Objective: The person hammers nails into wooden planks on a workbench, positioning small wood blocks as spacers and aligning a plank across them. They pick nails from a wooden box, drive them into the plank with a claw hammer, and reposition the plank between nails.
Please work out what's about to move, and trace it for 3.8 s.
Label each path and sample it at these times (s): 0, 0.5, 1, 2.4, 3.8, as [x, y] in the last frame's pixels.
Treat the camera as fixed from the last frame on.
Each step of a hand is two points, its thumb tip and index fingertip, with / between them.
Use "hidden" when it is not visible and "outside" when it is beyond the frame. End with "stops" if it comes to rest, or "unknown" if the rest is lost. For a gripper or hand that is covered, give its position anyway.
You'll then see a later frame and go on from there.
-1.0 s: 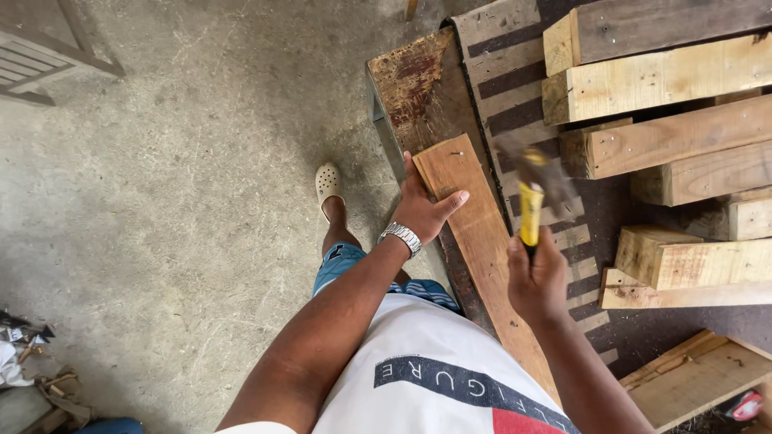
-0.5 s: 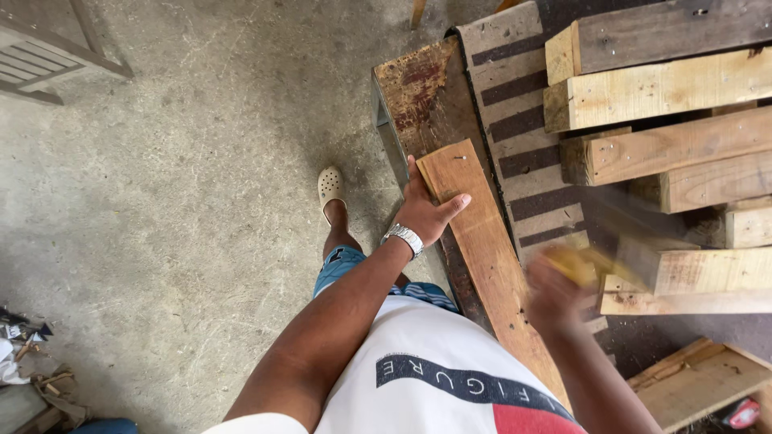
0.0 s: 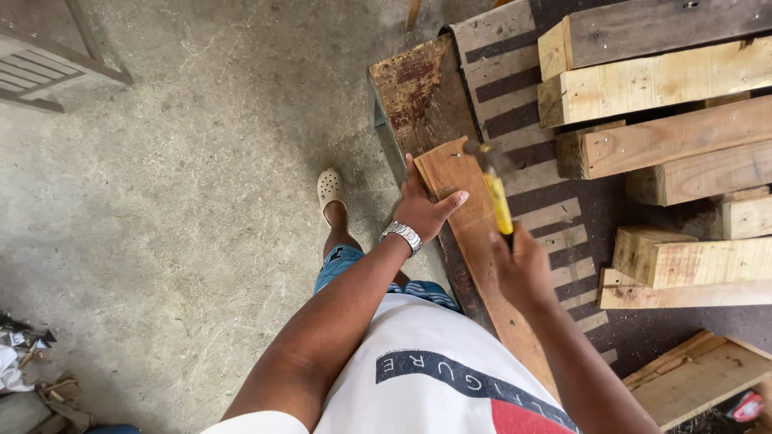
yellow-handled claw hammer: [498, 199] [472, 213] [533, 193] [574, 203] [618, 260]
left hand: [468, 195]/[399, 152] [471, 195]/[413, 143] [468, 195]/[402, 153] [469, 197]/[407, 152] [470, 201]/[410, 155]
right hand: [505, 235]/[506, 241] [490, 260]/[496, 269] [536, 255]/[531, 266] [524, 251]/[526, 261] [555, 269]/[548, 268]

